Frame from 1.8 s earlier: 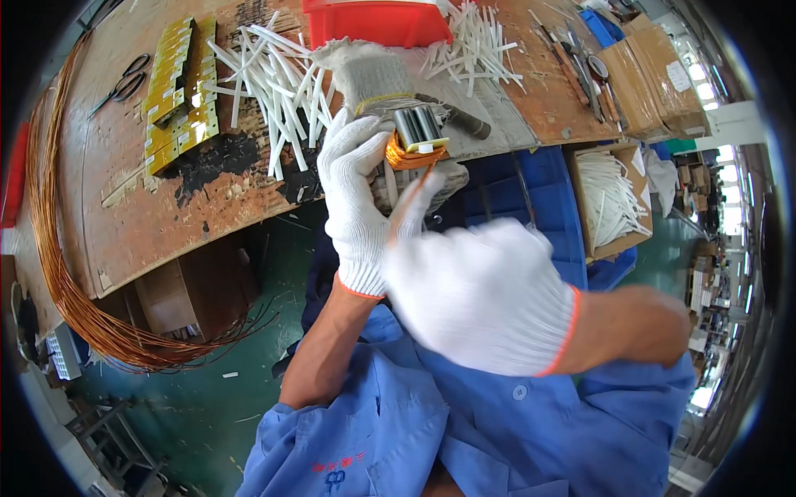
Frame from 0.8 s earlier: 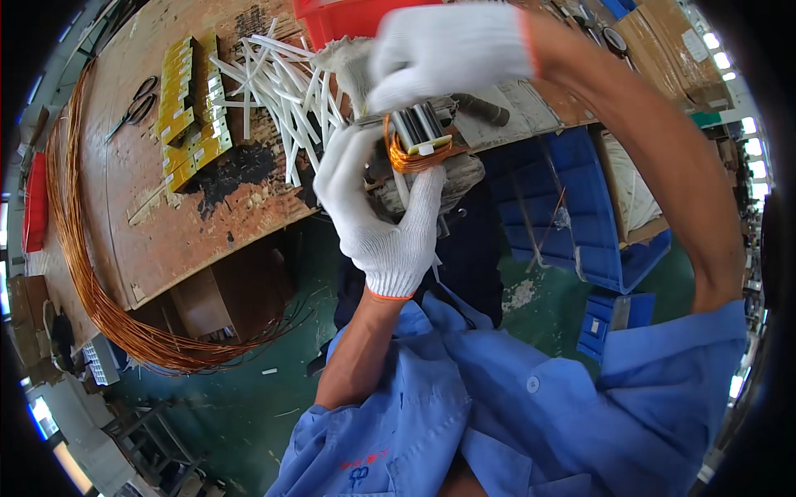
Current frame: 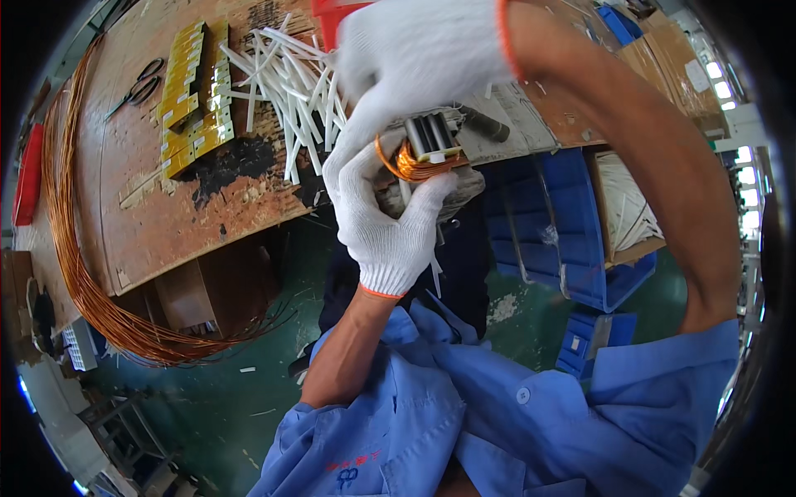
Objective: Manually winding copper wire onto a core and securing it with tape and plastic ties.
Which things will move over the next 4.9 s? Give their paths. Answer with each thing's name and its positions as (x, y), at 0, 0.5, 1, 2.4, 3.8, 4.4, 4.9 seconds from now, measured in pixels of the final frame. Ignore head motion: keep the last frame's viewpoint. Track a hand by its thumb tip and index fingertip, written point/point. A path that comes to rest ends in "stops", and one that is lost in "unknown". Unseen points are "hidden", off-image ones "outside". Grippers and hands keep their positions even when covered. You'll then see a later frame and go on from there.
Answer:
copper wire winding: (420, 166) (417, 165) (428, 162) (425, 162) (409, 174) (418, 164) (510, 183)
left hand: (449, 178)/(389, 138) (449, 190)/(392, 135) (448, 182)/(396, 127) (459, 178)/(403, 124) (482, 299)/(519, 281) (517, 299)/(546, 284) (549, 313)/(555, 307)
right hand: (376, 125)/(398, 111) (448, 291)/(461, 279) (481, 163)/(499, 176) (478, 164)/(497, 165) (526, 126)/(516, 121) (565, 158)/(570, 154) (538, 330)/(556, 308)

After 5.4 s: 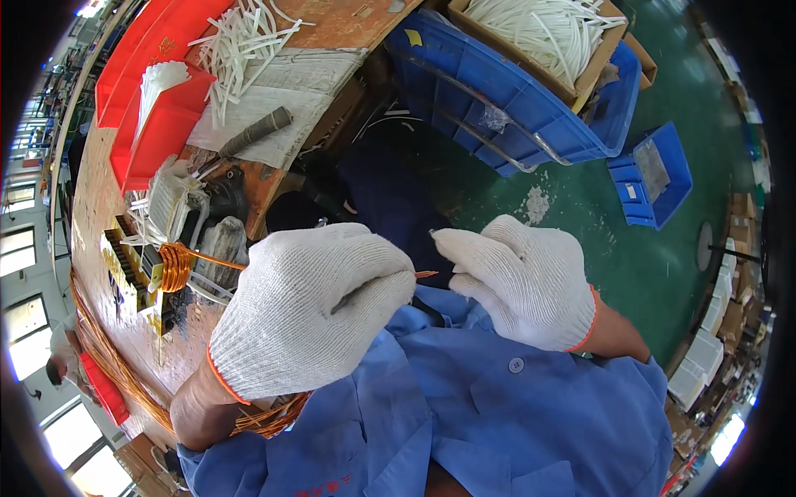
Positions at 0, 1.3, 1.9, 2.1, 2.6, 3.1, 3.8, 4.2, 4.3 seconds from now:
copper wire winding: (175, 266) (173, 269) (168, 278) (305, 267) (188, 250) (185, 257) (175, 265) (184, 268) (185, 268)
white insulating sleeve: hidden hidden hidden hidden hidden (273, 287) (231, 299) (185, 260) (197, 282)
left hand: (396, 282)/(399, 272) (394, 289)/(395, 276) (382, 307)/(379, 213) (245, 277)/(259, 250) (219, 283)/(163, 200) (208, 285)/(191, 222) (192, 282)/(186, 218) (211, 306)/(158, 254) (201, 302)/(159, 252)
right hand: (447, 291)/(440, 245) (418, 292)/(426, 270) (402, 278)/(414, 259) (397, 272)/(418, 256) (291, 295)/(300, 291) (274, 297)/(303, 337) (183, 273)/(205, 303) (188, 280)/(214, 299) (201, 295)/(223, 282)

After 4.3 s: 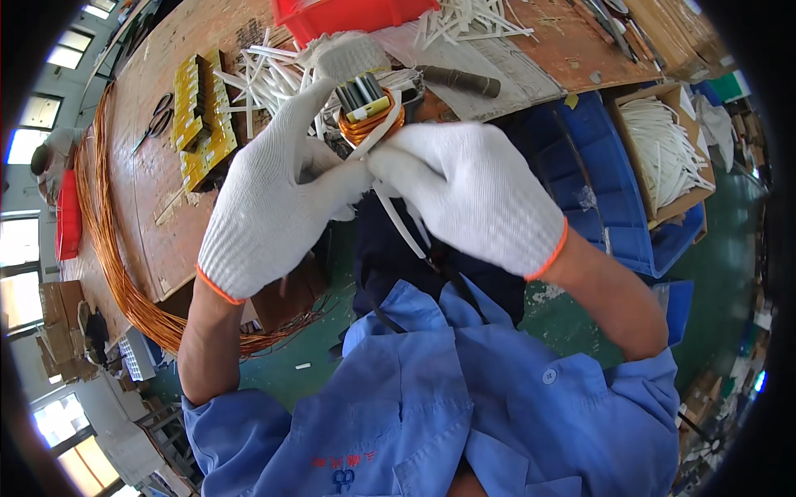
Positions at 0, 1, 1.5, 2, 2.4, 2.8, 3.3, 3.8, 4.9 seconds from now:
white plastic zip tie: (418, 226) (400, 203) (382, 144) (385, 146) (382, 136) (379, 104) (384, 125) hidden (388, 135)
left hand: (354, 175)/(326, 93) (372, 159)/(359, 67) (375, 161)/(360, 71) (372, 159)/(359, 65) (371, 160)/(360, 66) (375, 162)/(363, 68) (377, 162)/(362, 65) (369, 155)/(361, 64) (377, 158)/(364, 64)
right hand: (381, 167)/(399, 173) (399, 237)/(389, 222) (380, 167)/(393, 187) (381, 188)/(393, 186) (376, 167)/(388, 176) (369, 143)/(383, 158) (377, 161)/(388, 170) (362, 124)/(364, 90) (400, 170)/(388, 171)

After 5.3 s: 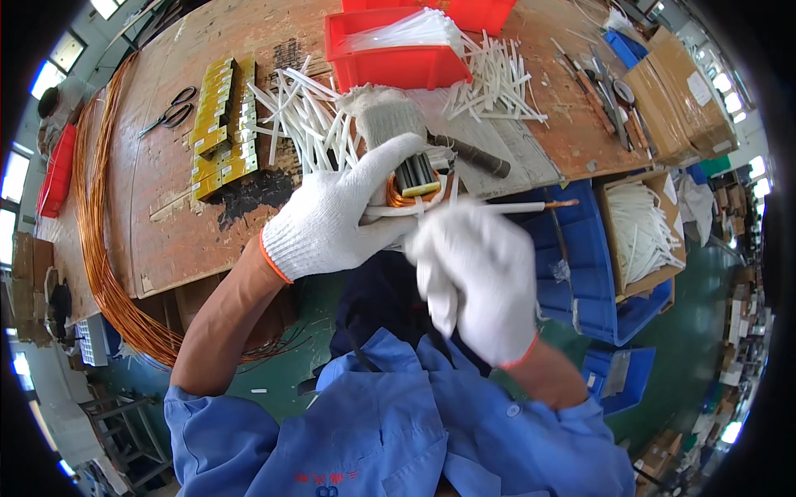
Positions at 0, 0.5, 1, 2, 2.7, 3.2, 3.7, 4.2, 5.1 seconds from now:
dark finned core with yellow plate: (417, 175) (410, 178) (408, 180) (284, 25) hidden hidden hidden hidden hidden
copper wire winding: (405, 199) (401, 200) (405, 199) (296, 34) hidden hidden hidden hidden hidden
white plastic zip tie: (420, 209) (439, 273) (424, 289) hidden hidden hidden hidden hidden hidden
metal vise handle: hidden hidden (423, 264) (457, 240) hidden hidden hidden (386, 280) (415, 270)
dark finned core with yellow plate: hidden hidden hidden hidden (207, 148) (222, 141) (291, 147) (397, 162) (400, 171)
left hand: (401, 223)/(405, 140) (395, 227)/(398, 143) (426, 199)/(405, 156) (276, 46)/(268, 2) (214, 226)/(217, 205) (221, 158)/(223, 112) (273, 132)/(301, 94) (419, 187)/(395, 129) (419, 193)/(391, 140)
right hand: (441, 217)/(415, 250) (503, 232)/(466, 205) (432, 271)/(435, 261) (300, 105)/(315, 119) outside (346, 3)/outside (402, 300)/(390, 277) (385, 287)/(382, 252) (397, 308)/(401, 276)

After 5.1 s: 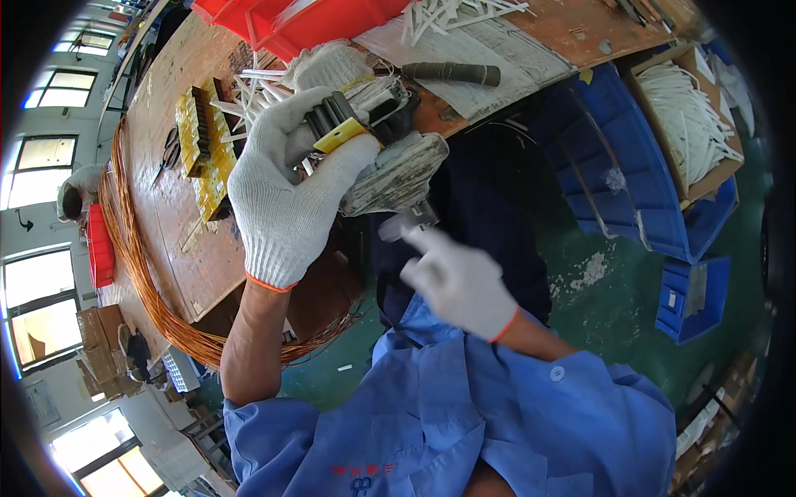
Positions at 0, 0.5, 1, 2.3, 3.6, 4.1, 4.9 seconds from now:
metal vise handle: (400, 227) (432, 204) stops
long copper wire strand: hidden hidden hidden (222, 431) hidden hidden (267, 326)
bundle of copper wires: (142, 283) (142, 283) (161, 323) (197, 339) (173, 317) (169, 301) (178, 331)
left hand: (367, 142)/(321, 99) (380, 138)/(336, 92) (169, 301)/(161, 306) (244, 481)/(246, 482) (175, 315)/(170, 318) (169, 302)/(168, 305) (171, 317)/(161, 330)
right hand: (413, 269)/(412, 232) (440, 217)/(447, 183) (540, 216)/(534, 205) (380, 305)/(376, 300) (373, 302)/(371, 298) (388, 285)/(387, 284) (257, 345)/(255, 346)

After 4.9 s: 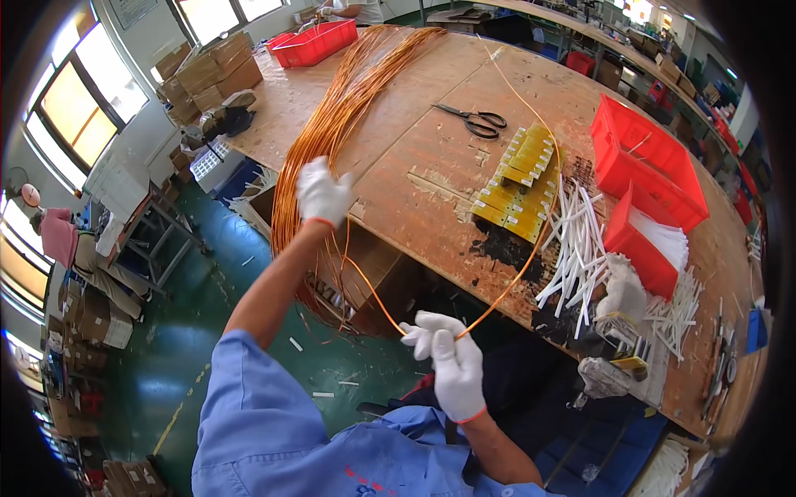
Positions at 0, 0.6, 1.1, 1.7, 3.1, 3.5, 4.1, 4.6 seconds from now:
long copper wire strand: (463, 334) (505, 309) (495, 318) (506, 329) (479, 353) (542, 344) (514, 389) (514, 409)
bundle of copper wires: (302, 168) (330, 160) (396, 157) (420, 181) stops
black scissors: (474, 121) (474, 121) (474, 121) (486, 134) (704, 386) stops
left hand: (345, 172)/(322, 160) (349, 184)/(340, 169) (455, 180)/(450, 157) (498, 128)/(506, 121) (562, 237)/(552, 250) (488, 112)/(488, 122) (537, 287)/(549, 308) (522, 323)/(531, 351)
right hand: (439, 331)/(418, 319) (495, 290)/(485, 278) (480, 319)/(481, 301) (487, 332)/(497, 308) (468, 393)/(459, 387) outside (499, 433)/(509, 419) (507, 423)/(513, 413)

